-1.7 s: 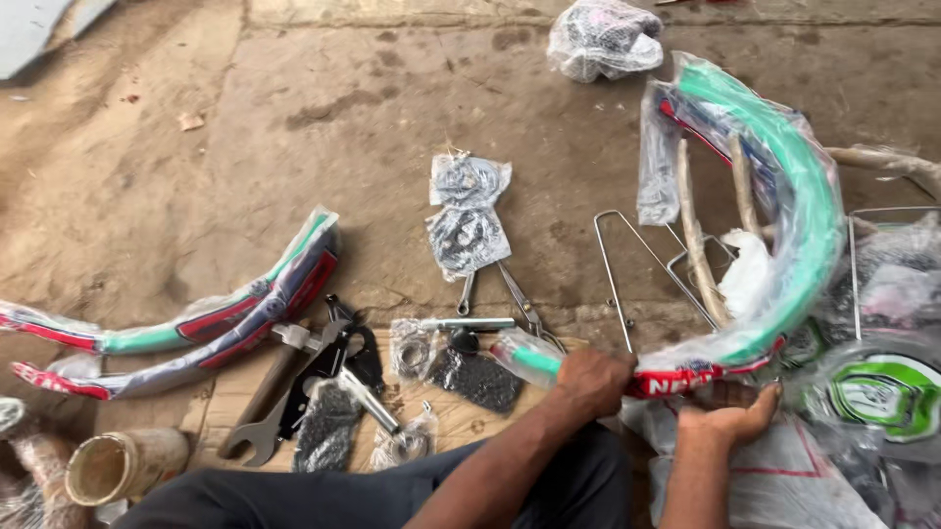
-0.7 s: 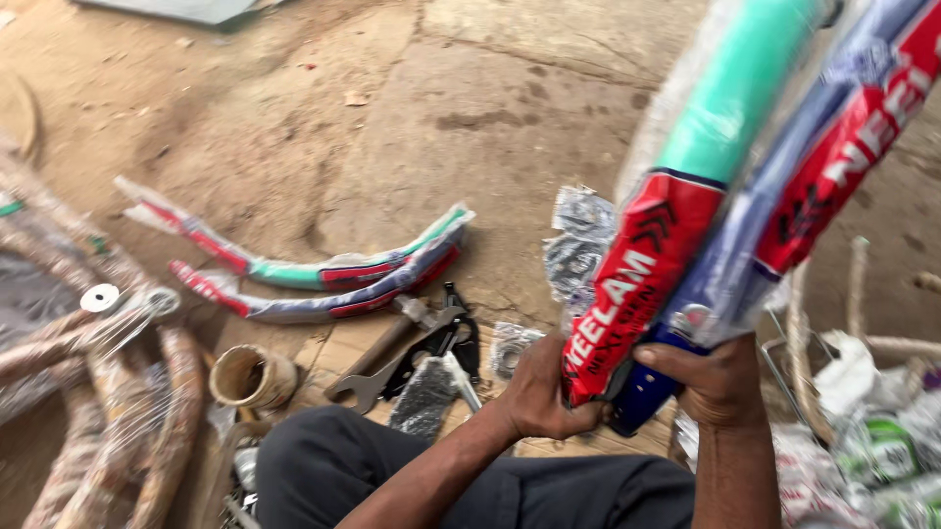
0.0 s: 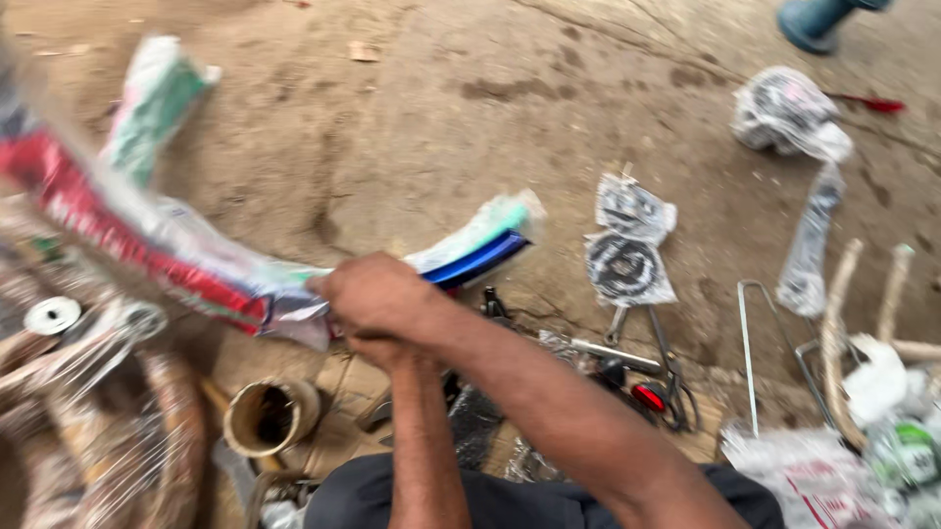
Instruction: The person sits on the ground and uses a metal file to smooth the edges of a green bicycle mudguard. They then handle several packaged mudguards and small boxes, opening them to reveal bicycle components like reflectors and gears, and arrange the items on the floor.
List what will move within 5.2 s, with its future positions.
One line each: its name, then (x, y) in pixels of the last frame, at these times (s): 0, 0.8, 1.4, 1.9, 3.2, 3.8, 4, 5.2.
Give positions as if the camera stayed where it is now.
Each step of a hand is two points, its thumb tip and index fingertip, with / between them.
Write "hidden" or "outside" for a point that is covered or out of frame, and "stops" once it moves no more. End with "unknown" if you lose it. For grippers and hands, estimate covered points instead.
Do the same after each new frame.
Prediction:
bundle of wrapped green and blue mudguards: (198, 264) (433, 226) stops
black chainrings in clear plastic bags: (629, 244) (618, 248) (593, 323) (549, 343) outside outside outside outside
white plastic bag with red print: (806, 482) (806, 482) (806, 482) (806, 482) (806, 482) (806, 482) (806, 482) outside
left hand: (353, 302)/(359, 279) (514, 317)/(520, 320) (550, 341)/(540, 326) (538, 353)/(528, 339) outside/(854, 522) outside outside outside
right hand: (345, 311)/(329, 296) (614, 254)/(643, 229) (633, 327)/(636, 323) (588, 321)/(593, 330) outside outside outside (879, 524)/(894, 510)

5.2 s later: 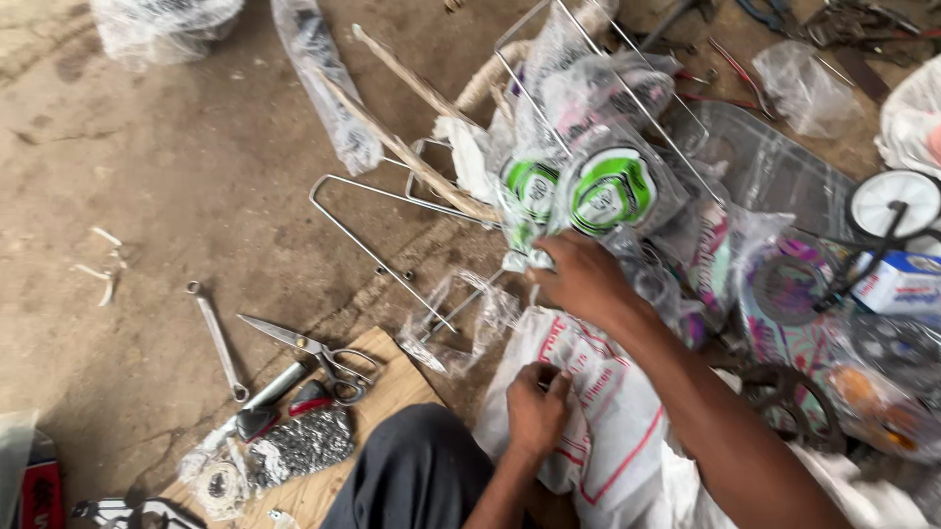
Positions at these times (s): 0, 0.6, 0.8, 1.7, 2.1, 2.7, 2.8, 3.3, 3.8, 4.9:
small tied white cloth bag: (469, 159) (482, 165) (501, 156) (543, 387) (451, 396) (223, 505) (231, 481) (223, 484) (216, 465) (244, 485)
white plastic bag with red print: (585, 408) (582, 390) (588, 381) (622, 364) stops
left hand: (566, 375)/(557, 377) (544, 360)/(545, 372) (540, 359)/(539, 372) (505, 370)/(553, 346) (448, 398)/(448, 362) outside outside (209, 517)/(202, 509) (278, 500)/(264, 486) (235, 491)/(240, 478)
right hand: (539, 274)/(544, 246) (469, 147)/(482, 127) (499, 132)/(509, 118) (565, 439)/(571, 411) (467, 409)/(474, 376) (250, 468)/(236, 454) (260, 447)/(247, 432) (256, 445)/(261, 444) outside/(181, 515) (250, 472)/(229, 470)

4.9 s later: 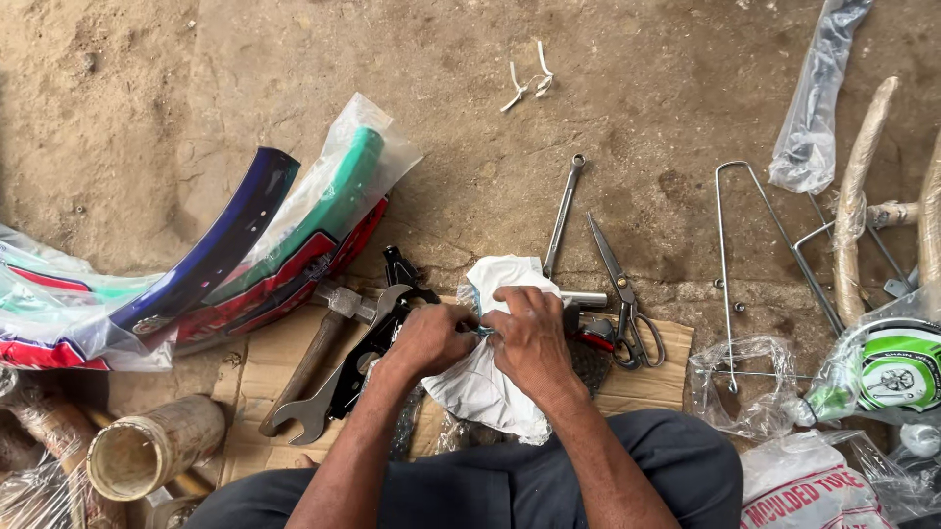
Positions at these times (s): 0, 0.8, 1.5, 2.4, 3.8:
small tied white cloth bag: (493, 345) (500, 340) (484, 327) (481, 299) (487, 300)
left hand: (471, 338)/(471, 328) (482, 334)/(480, 322) (479, 318)/(483, 302) (471, 296)/(468, 293) (477, 308)/(478, 299)
right hand: (497, 338)/(488, 323) (498, 328)/(501, 324) (488, 313)/(485, 300) (476, 315)/(479, 296) (488, 302)/(495, 301)

